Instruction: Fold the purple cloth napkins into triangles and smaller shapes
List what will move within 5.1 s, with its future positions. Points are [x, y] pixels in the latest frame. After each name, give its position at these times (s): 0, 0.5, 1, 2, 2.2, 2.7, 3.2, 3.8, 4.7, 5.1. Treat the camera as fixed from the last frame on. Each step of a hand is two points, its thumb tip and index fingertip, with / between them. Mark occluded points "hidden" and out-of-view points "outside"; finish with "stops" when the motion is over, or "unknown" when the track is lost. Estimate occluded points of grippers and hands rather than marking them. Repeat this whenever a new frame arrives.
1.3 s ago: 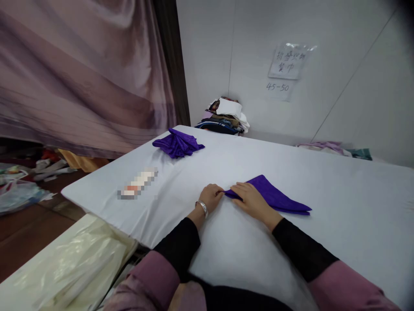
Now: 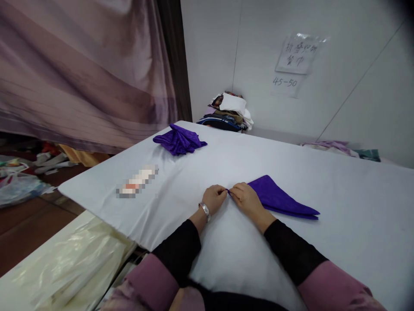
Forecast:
left hand: [226, 191]/[228, 194] [224, 191]/[226, 195] [227, 190]/[226, 197] [224, 191]/[223, 199] [223, 192]/[222, 197] [222, 193]/[220, 197] [221, 192]/[220, 193] [268, 205]/[264, 187] unknown
right hand: [231, 193]/[228, 194] [227, 197]/[226, 193] [229, 195]/[228, 196] [227, 198]/[224, 195] [228, 198]/[224, 195] [230, 200]/[226, 195] [278, 219]/[276, 203] [281, 220]/[280, 203] unknown

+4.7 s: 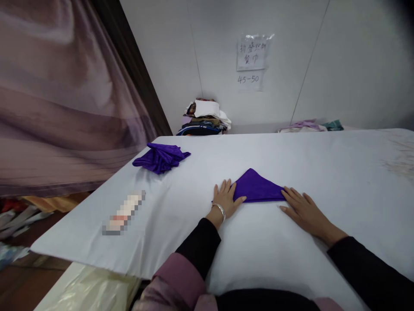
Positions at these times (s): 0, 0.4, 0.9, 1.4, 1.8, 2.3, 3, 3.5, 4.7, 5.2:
purple triangular cloth napkin: [254, 188] [253, 188] [253, 190] [255, 187] [253, 187] [253, 186] [260, 209] stops

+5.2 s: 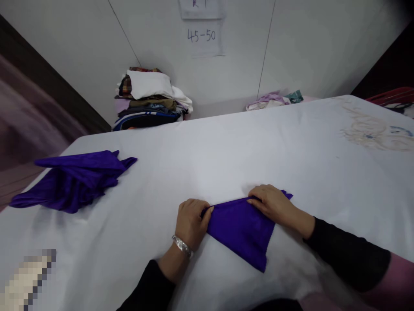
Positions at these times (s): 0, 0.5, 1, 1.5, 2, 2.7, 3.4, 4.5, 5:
purple triangular cloth napkin: [244, 228] [245, 225] [239, 224] [239, 221] [243, 219] [244, 219] [244, 223] stops
left hand: [212, 208]/[211, 210] [208, 207]/[210, 206] [206, 210]/[218, 204] stops
right hand: [249, 200]/[249, 201] [254, 196]/[253, 197] [241, 210]/[235, 204] [242, 231]/[235, 199] [275, 192]/[269, 190] [280, 193]/[277, 194] [262, 200]/[253, 198] [260, 218]/[259, 220] [260, 197]/[261, 200]

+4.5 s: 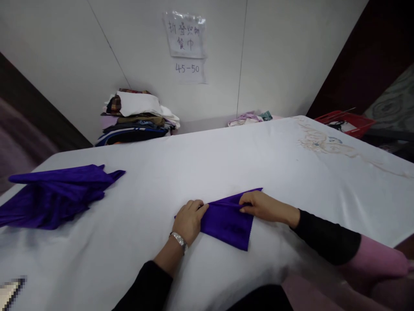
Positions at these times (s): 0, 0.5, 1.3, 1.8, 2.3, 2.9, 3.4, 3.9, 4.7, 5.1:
left hand: [198, 212]/[209, 206] [199, 212]/[210, 206] [208, 206]/[210, 207] [208, 207]/[210, 206] [208, 206]/[210, 206] [208, 207]/[211, 208] [217, 212]/[220, 204] [215, 224]/[212, 208] [177, 221]/[182, 210] [178, 218]/[184, 215]
right hand: [242, 210]/[242, 212] [241, 194]/[243, 197] [246, 203]/[247, 206] [248, 193]/[249, 194] [226, 232]/[218, 212] [240, 217]/[231, 197] stops

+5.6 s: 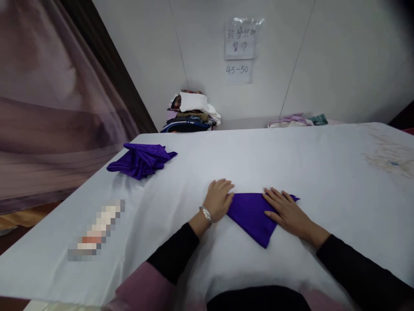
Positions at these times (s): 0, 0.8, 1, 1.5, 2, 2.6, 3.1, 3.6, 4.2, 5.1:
left hand: [233, 196]/[236, 189] [238, 215]/[231, 194] [227, 214]/[222, 194] [221, 197]/[222, 192] [225, 194]/[226, 196] [219, 193]/[220, 194] [215, 192]/[214, 193] [206, 198]/[207, 197] [204, 198]/[209, 197] [241, 199]/[242, 197]

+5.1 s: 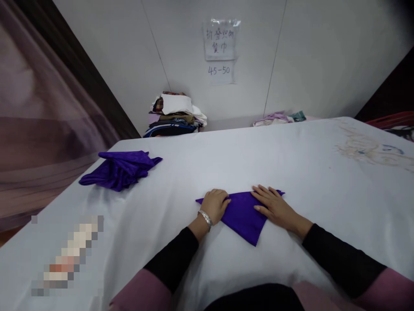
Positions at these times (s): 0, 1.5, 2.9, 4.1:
purple triangular cloth napkin: [245, 213] [235, 187] stops
left hand: [231, 201]/[231, 198] [219, 198]/[224, 201] [244, 213]/[243, 195] [244, 218]/[246, 198]
right hand: [255, 208]/[249, 193] [260, 191]/[256, 195] [259, 200]/[252, 200] [260, 217]/[262, 195]

